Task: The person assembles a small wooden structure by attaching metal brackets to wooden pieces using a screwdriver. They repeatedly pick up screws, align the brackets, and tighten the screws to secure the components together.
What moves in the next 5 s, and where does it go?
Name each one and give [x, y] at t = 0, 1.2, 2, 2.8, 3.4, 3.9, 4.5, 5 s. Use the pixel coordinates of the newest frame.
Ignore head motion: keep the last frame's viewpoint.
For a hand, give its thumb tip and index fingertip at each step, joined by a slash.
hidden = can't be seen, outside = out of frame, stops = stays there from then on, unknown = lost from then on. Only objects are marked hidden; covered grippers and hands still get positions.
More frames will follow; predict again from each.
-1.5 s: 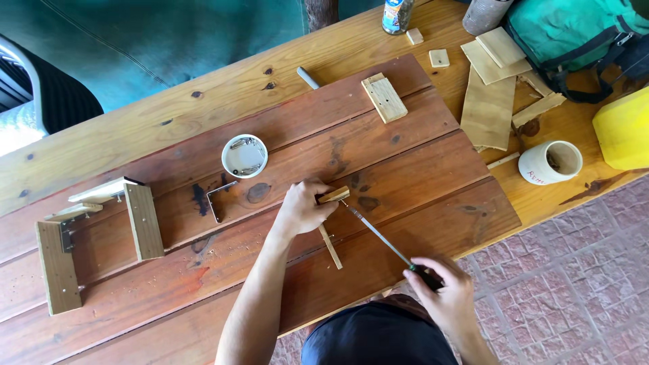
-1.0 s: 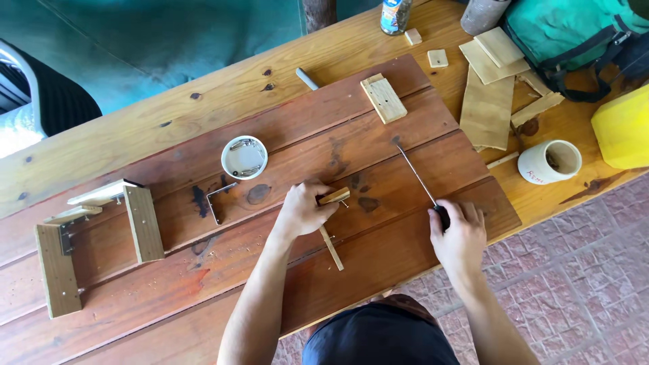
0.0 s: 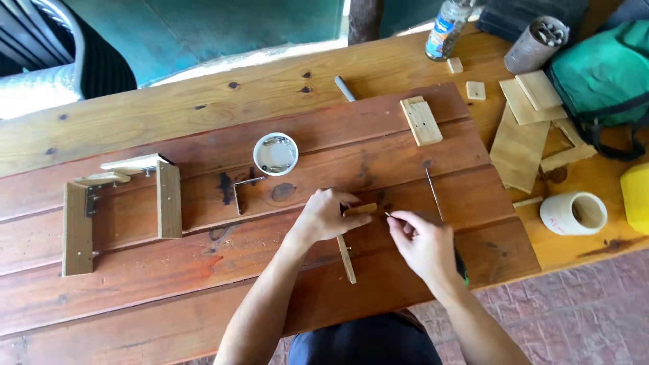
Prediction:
screwdriver with black and green handle: [442, 218] [442, 218] [442, 218] [429, 244] [373, 287] [371, 284] stops
left hand: [368, 220]/[363, 209] [310, 199]/[302, 204] [332, 206]/[326, 203] [358, 219]/[353, 205] [342, 212]/[339, 212] [340, 212]/[338, 215] [338, 211]/[333, 224] [340, 211]/[337, 218]
right hand: [392, 221]/[391, 221] [289, 158]/[284, 160] [417, 237]/[416, 227] [452, 271]/[443, 253] [388, 302]/[372, 292] [382, 301]/[369, 289] [375, 304]/[371, 287] [385, 298]/[368, 282]

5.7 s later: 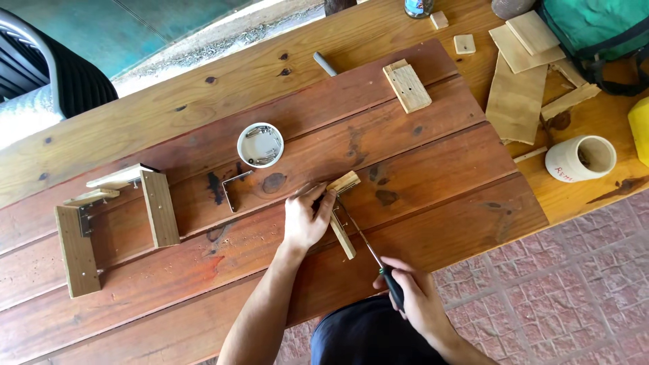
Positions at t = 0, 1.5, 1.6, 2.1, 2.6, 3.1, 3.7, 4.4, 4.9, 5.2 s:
left hand: [331, 191]/[330, 199] [330, 187]/[329, 184] [330, 188]/[327, 183] [329, 188]/[327, 195] [332, 191]/[329, 181] [331, 189]/[318, 210] [327, 187]/[326, 197] [323, 187]/[320, 204] [323, 186]/[316, 206] [323, 185]/[315, 207]
right hand: [396, 269]/[378, 256] [388, 273]/[382, 253] [385, 272]/[379, 250] [386, 270]/[380, 248] [379, 274]/[379, 252] [387, 273]/[381, 250] [387, 269]/[372, 259] [385, 271]/[376, 249] [384, 271]/[370, 267] [385, 275]/[380, 251]

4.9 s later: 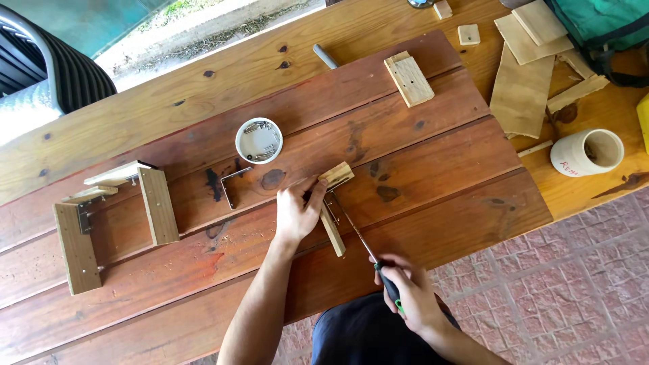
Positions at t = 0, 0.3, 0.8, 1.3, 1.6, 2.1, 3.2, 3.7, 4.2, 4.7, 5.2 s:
right hand: [384, 268]/[371, 264] [386, 272]/[381, 248] [375, 274]/[373, 251] [384, 272]/[373, 252] [369, 273]/[371, 254] [379, 273]/[375, 250] [375, 274]/[376, 260] [392, 266]/[380, 253] [385, 270]/[375, 278] [391, 268]/[378, 257] [390, 272]/[380, 257]

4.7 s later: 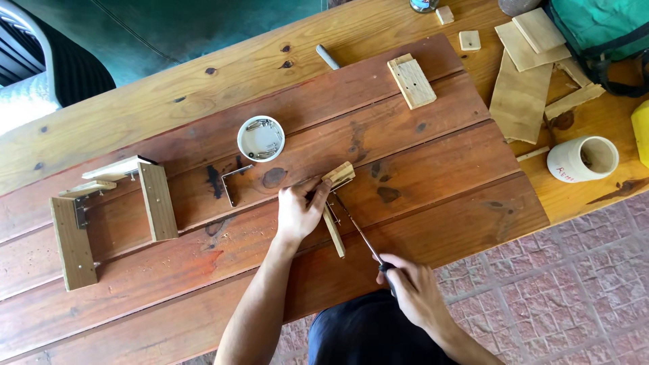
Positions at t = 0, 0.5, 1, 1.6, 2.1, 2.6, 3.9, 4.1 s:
screwdriver with black and green handle: [372, 250] [372, 249] [372, 249] [372, 249] [382, 249] [446, 169] [447, 175] [447, 175]
left hand: [327, 182]/[316, 203] [327, 183]/[321, 202] [327, 183]/[318, 202] [327, 182]/[321, 201] [327, 181]/[318, 202] [331, 183]/[334, 189] [324, 181]/[329, 176] [330, 186]/[329, 174]
right hand: [391, 269]/[377, 258] [390, 273]/[379, 258] [385, 272]/[378, 260] [388, 274]/[382, 256] [395, 278]/[394, 263] [457, 194]/[458, 183] [340, 205]/[343, 198] [341, 205]/[343, 199]

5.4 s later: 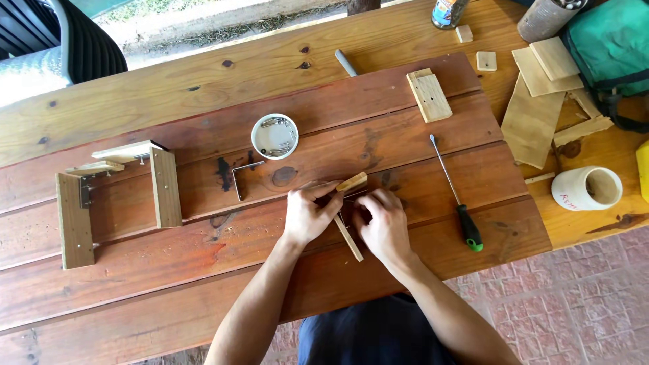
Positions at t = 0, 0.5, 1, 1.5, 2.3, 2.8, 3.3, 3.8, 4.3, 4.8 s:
small square wooden block with holes: [351, 184] [347, 180] [336, 176] [330, 178] [336, 171] [415, 154] [410, 131] stops
wooden board with metal L-bracket: [348, 237] [348, 236] [348, 233] [348, 233] [348, 233] [348, 233] [348, 233] [348, 233] [350, 214] [367, 195]
left hand: [343, 193]/[341, 183] [338, 187]/[336, 178] [327, 184]/[325, 174] [318, 177]/[318, 166] [313, 178]/[309, 161] [328, 180]/[328, 175] [326, 180]/[327, 179] [325, 185]/[325, 181] [366, 231]/[354, 198] [378, 207]/[370, 191]
right hand: [356, 212]/[357, 207] [353, 214]/[354, 204] [351, 201]/[352, 199] [291, 133]/[288, 135] [350, 183]/[343, 162] [410, 167]/[426, 159] [404, 142]/[420, 142] [368, 203]/[360, 185] [383, 215]/[384, 212] [463, 218]/[482, 202]

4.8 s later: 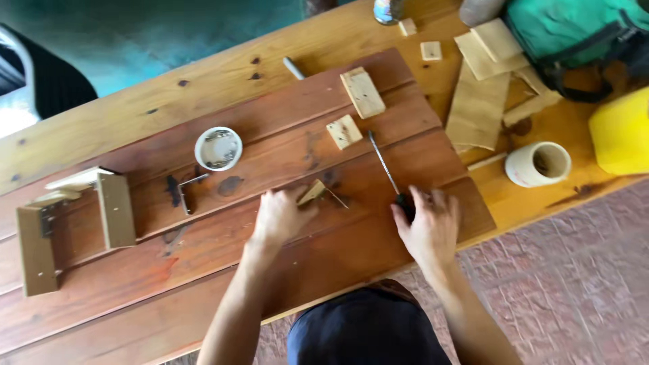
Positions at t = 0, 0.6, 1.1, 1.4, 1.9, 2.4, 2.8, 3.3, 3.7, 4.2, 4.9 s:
screwdriver with black and green handle: [394, 186] [364, 261] [359, 252] [366, 249] [364, 255] [362, 253] [368, 258] [365, 252] [367, 251] [373, 244] [372, 250]
wooden board with metal L-bracket: [310, 194] [295, 188] [302, 193] [305, 194] [305, 194] [307, 194] [309, 197] [307, 194] stops
left hand: [317, 204]/[310, 189] [298, 196]/[288, 204] [301, 200]/[294, 206] [303, 199]/[290, 213] [304, 200]/[289, 214] [304, 200]/[290, 214] [305, 204]/[290, 216] [305, 202]/[289, 215] [304, 202]/[300, 207] [301, 200]/[289, 210] [303, 202]/[289, 213]
right hand: [396, 205]/[411, 188] [383, 276]/[364, 267] [375, 267]/[360, 257] [373, 268]/[367, 248] [369, 273]/[366, 254] [368, 276]/[367, 255] [379, 268]/[367, 267] [366, 273]/[378, 246] [372, 262]/[374, 255] [385, 260]/[386, 253] [383, 268]/[382, 258]

